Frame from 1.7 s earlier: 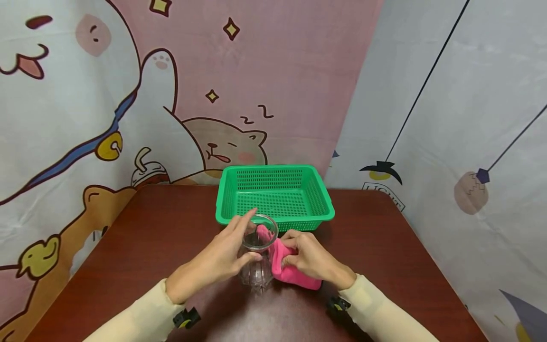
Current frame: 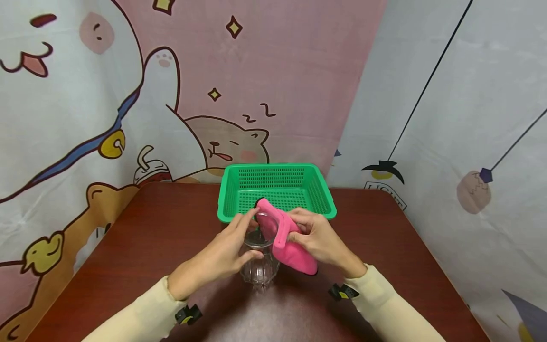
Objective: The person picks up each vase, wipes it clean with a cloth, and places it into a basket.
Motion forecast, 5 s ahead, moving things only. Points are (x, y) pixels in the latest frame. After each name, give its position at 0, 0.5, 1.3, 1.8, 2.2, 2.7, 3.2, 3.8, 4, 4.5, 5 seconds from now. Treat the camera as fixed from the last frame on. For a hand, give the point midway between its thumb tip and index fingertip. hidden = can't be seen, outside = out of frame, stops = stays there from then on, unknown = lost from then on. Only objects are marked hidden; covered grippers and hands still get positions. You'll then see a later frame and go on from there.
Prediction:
pink cloth: (286, 244) (286, 247) (284, 254) (285, 262) (286, 267) (287, 271) (287, 271) (287, 267) (286, 264) (285, 260) (284, 255)
right hand: (286, 230) (285, 236) (282, 245) (284, 253) (284, 257) (285, 264) (286, 264) (285, 255) (284, 253) (284, 249) (283, 244)

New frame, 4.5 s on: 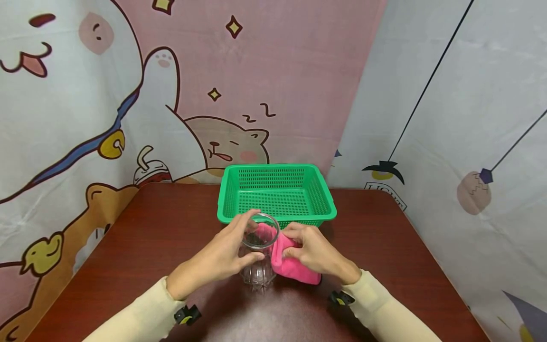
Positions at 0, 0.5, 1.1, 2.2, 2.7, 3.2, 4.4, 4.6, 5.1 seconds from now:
pink cloth: (285, 261) (284, 256) (285, 246) (284, 248) (284, 256) (285, 263) (288, 271) (287, 270) (287, 265)
right hand: (284, 250) (283, 245) (285, 233) (283, 237) (282, 247) (285, 255) (287, 265) (286, 263) (286, 256)

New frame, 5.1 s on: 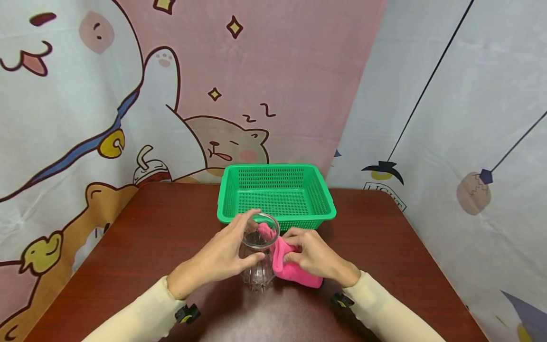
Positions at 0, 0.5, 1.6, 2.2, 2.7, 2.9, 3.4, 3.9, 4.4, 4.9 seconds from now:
pink cloth: (286, 265) (284, 258) (285, 245) (282, 251) (282, 259) (283, 263) (286, 269) (287, 273) (287, 268) (285, 262)
right hand: (285, 256) (284, 250) (287, 234) (283, 243) (282, 251) (282, 254) (284, 261) (284, 264) (284, 256) (284, 243)

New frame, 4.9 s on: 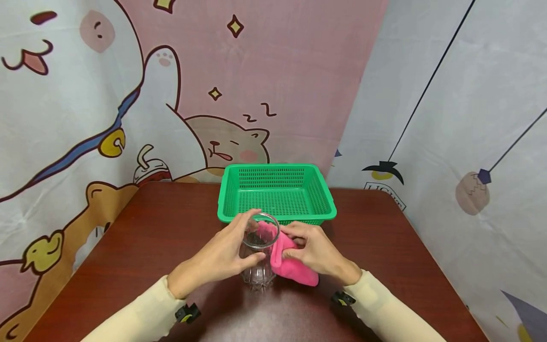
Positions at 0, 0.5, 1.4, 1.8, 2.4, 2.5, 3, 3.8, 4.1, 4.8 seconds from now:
pink cloth: (285, 261) (286, 250) (288, 244) (290, 243) (290, 243) (290, 243) (291, 243) (292, 241) (292, 241) (288, 246)
right hand: (285, 242) (286, 231) (293, 230) (296, 229) (298, 229) (298, 229) (298, 230) (301, 231) (302, 230) (295, 235)

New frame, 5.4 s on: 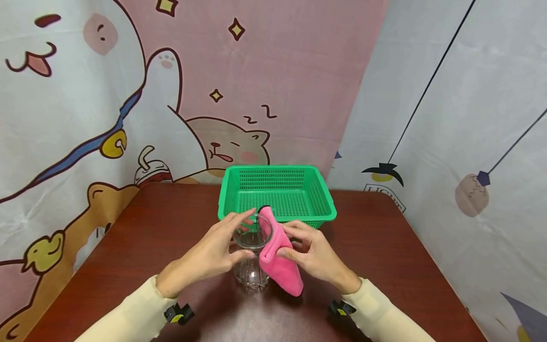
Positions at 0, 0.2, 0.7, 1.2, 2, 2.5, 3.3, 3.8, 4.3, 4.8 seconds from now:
right hand: (282, 240) (285, 238) (279, 240) (273, 244) (273, 253) (274, 259) (273, 260) (273, 247) (279, 237) (278, 239)

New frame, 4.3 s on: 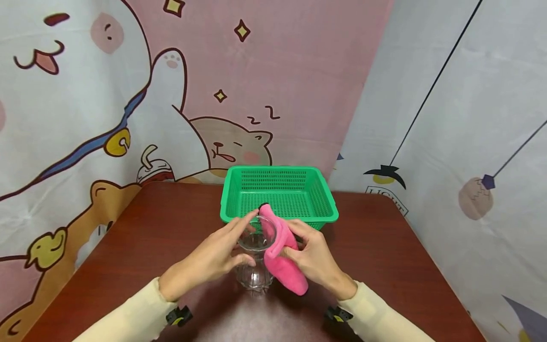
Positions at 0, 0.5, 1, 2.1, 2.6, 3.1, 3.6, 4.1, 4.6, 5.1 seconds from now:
pink cloth: (279, 254) (281, 254) (280, 256) (279, 263) (282, 270) (284, 277) (286, 283) (286, 282) (282, 272) (281, 260)
right hand: (282, 237) (281, 238) (280, 242) (278, 252) (279, 261) (279, 262) (283, 263) (282, 262) (281, 255) (281, 243)

